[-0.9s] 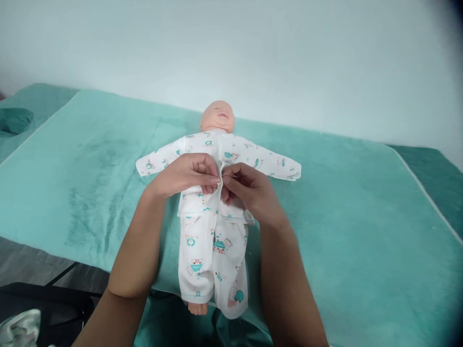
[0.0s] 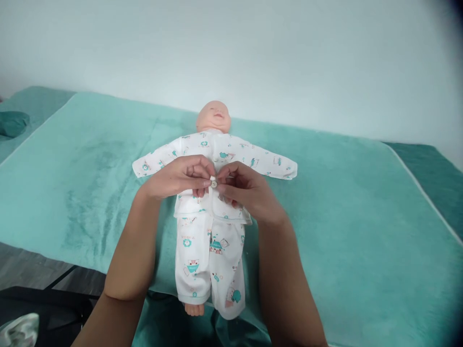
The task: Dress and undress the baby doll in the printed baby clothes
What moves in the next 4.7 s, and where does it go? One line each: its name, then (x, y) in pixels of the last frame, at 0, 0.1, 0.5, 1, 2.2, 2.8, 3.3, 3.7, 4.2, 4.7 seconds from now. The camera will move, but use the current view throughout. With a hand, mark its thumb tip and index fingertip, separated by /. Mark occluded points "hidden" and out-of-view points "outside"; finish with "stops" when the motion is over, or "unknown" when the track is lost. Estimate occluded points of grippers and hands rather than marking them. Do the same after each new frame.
left hand: (216, 185)/(212, 180) (215, 186)/(213, 184) (200, 150)/(205, 154) (194, 144)/(200, 143) (132, 161)/(137, 151) (130, 160)/(134, 147) (141, 155)/(144, 150) (125, 198)/(128, 188) (192, 296)/(185, 268) (179, 314)/(186, 294)
right hand: (216, 185)/(222, 180) (224, 177)/(228, 176) (218, 171)/(216, 149) (210, 179)/(209, 151) (292, 165)/(292, 163) (302, 171)/(300, 164) (264, 177)/(271, 160) (248, 260)/(251, 237) (219, 305)/(233, 295) (205, 314)/(200, 321)

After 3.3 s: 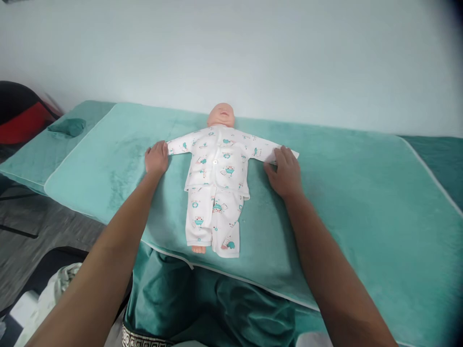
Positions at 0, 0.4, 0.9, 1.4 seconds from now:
left hand: (164, 145)/(166, 143) (153, 173)/(154, 168) (198, 246)/(194, 226) (188, 253)/(194, 239)
right hand: (265, 164)/(272, 150) (243, 221)/(247, 205) (218, 251)/(229, 243) (207, 252)/(203, 253)

